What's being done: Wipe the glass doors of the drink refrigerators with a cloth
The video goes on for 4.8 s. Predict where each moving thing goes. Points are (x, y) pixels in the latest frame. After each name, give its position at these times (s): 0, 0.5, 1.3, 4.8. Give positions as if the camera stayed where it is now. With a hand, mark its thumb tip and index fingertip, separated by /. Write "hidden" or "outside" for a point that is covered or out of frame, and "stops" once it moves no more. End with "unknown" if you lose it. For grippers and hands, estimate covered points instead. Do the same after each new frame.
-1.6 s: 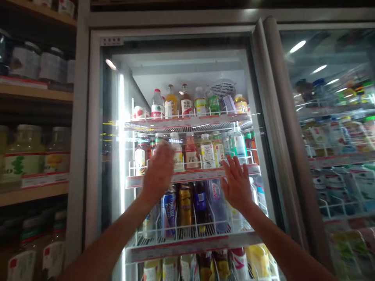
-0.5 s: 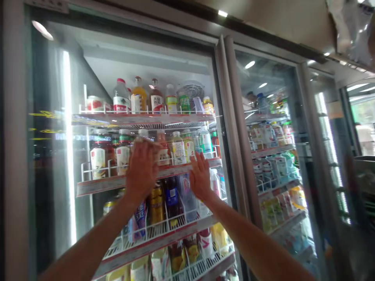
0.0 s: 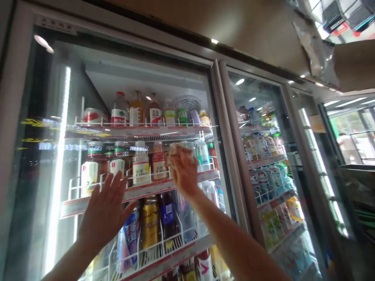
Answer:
small beige cloth: (180, 151) (183, 181) (158, 201) (208, 189)
left hand: (136, 200)/(127, 177) (137, 199)/(127, 178) (120, 227)/(112, 208) outside/(92, 261)
right hand: (177, 167)/(175, 154) (186, 192)/(180, 178) (169, 210)/(160, 196) (190, 213)/(193, 195)

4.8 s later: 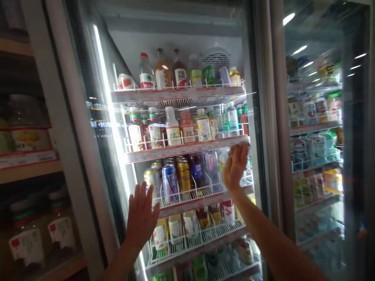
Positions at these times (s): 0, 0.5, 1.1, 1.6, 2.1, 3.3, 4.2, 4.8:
small beige cloth: (240, 148) (183, 139) (222, 108) (187, 128) (126, 114) (101, 117) (188, 139) (131, 149)
left hand: (156, 203)/(152, 188) (155, 205)/(151, 189) (155, 205)/(151, 189) (198, 149)/(189, 129) (157, 125)/(147, 112) (139, 125)/(132, 106) (187, 153)/(194, 139) (156, 161)/(153, 144)
right hand: (220, 167)/(224, 152) (189, 153)/(185, 137) (206, 127)/(207, 112) (193, 154)/(185, 138) (228, 136)/(231, 119) (232, 137)/(235, 121) stops

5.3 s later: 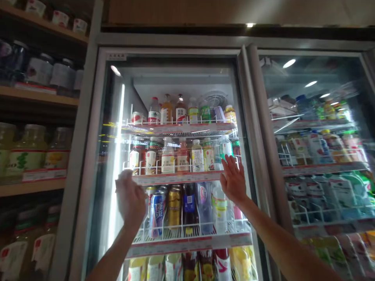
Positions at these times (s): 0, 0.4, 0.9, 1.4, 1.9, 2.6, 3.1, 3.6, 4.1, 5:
small beige cloth: (125, 178) (133, 164) (135, 171) (168, 158) (249, 213) (234, 163) (226, 217) (196, 212) (152, 177) (153, 213)
left hand: (147, 187)/(144, 171) (150, 175)/(148, 159) (148, 184)/(146, 169) (170, 176)/(172, 161) (246, 222)/(258, 211) (233, 189)/(244, 177) (215, 223)/(231, 215) (184, 219)/(200, 215) (156, 203)/(163, 190) (141, 220)/(153, 211)
right hand: (222, 174)/(222, 159) (222, 175)/(223, 159) (223, 175)/(223, 160) (224, 179)/(225, 164) (267, 211)/(266, 192) (271, 224)/(266, 204) (249, 226)/(241, 206) (231, 236)/(220, 218) (220, 235)/(209, 217) (198, 226)/(185, 208)

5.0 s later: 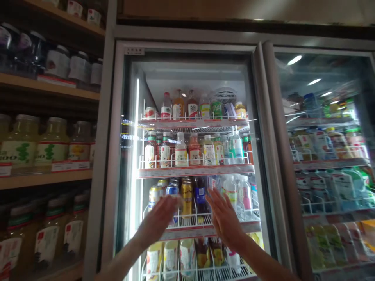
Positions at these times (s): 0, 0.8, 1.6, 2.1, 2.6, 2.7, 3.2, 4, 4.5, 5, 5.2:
small beige cloth: (175, 201) (201, 180) (232, 166) (251, 158) (240, 146) (210, 152) (164, 185) (191, 184) (191, 193) (224, 197) (224, 196)
left hand: (163, 207)/(176, 199) (194, 192)/(204, 182) unknown
right hand: (216, 213)/(205, 196) (234, 214)/(224, 198) (296, 222)/(290, 204) (245, 170)/(247, 155) (221, 162)/(221, 148) (208, 170)/(209, 154) (175, 191)/(169, 175) (200, 197)/(199, 180) (194, 211)/(188, 196) (211, 215)/(208, 199) (210, 215)/(212, 198)

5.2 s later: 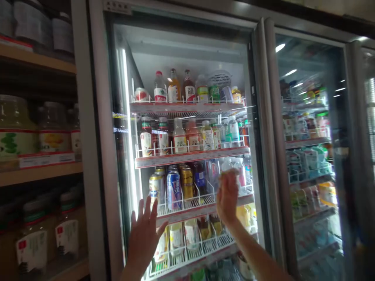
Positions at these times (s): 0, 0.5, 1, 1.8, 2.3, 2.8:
small beige cloth: (230, 175) (209, 190) (201, 200) (214, 180) (259, 152) (221, 144)
left hand: (165, 219)/(156, 201) (164, 231)/(158, 211) (163, 232)/(159, 212) unknown
right hand: (217, 194)/(219, 178) (210, 208)/(209, 192) (211, 213)/(205, 197) (225, 189)/(221, 175) (238, 168)/(244, 154) (225, 157)/(223, 143)

